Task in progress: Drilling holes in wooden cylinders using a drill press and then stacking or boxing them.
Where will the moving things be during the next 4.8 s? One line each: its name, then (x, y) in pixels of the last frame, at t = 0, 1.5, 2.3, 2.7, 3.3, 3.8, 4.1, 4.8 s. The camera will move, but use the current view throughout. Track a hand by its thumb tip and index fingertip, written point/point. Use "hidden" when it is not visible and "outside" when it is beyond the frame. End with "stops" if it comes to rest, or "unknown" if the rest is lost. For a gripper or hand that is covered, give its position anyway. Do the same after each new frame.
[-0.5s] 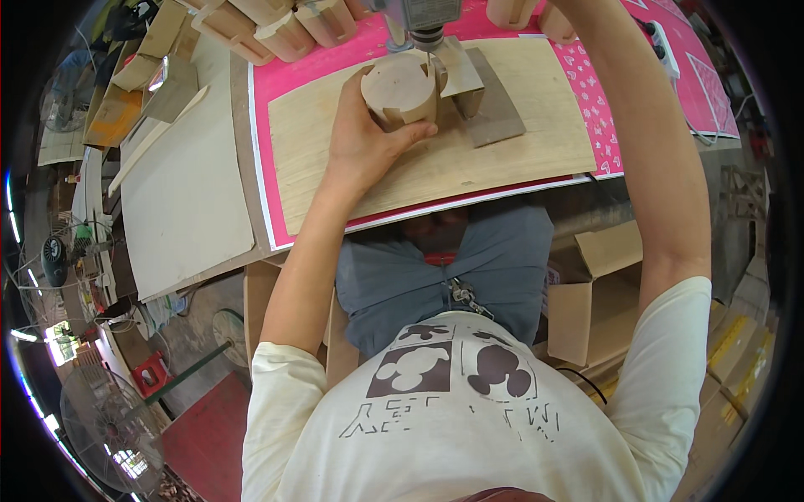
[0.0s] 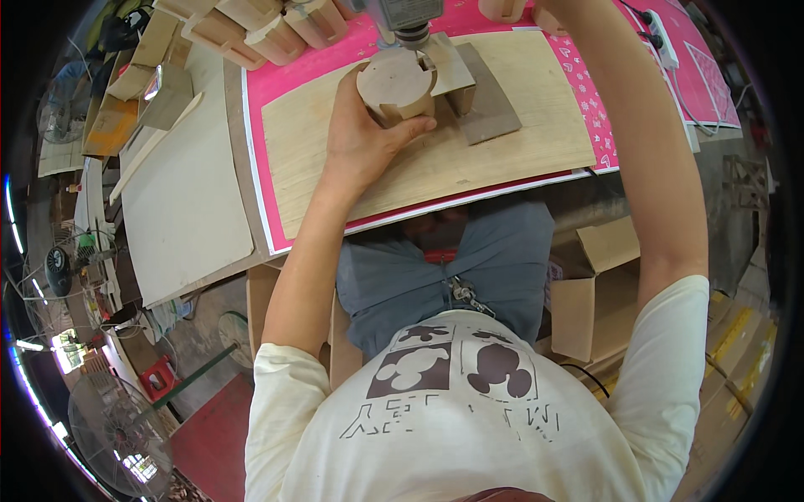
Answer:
notched wooden cylinder: (398, 87) (406, 84) (404, 85) (400, 87) (373, 125) (381, 108) (392, 92) (395, 91)
left hand: (435, 122)/(383, 66) (442, 120)/(392, 66) (440, 119)/(391, 67) (434, 124)/(380, 67) (377, 178)/(334, 102) (402, 147)/(362, 87) (409, 133)/(377, 77) (410, 130)/(383, 73)

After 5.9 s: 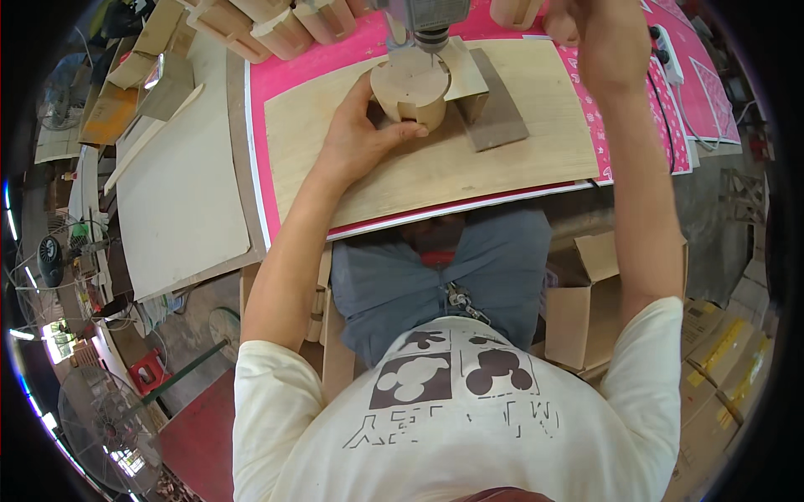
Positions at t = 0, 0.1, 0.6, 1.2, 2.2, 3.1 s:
notched wooden cylinder: (411, 88) (411, 88) (413, 88) (410, 89) (337, 154) (144, 8)
left hand: (427, 132)/(397, 69) (427, 131)/(398, 68) (429, 130)/(400, 71) (427, 131)/(399, 73) (348, 188)/(312, 131) (152, 17)/(139, 15)

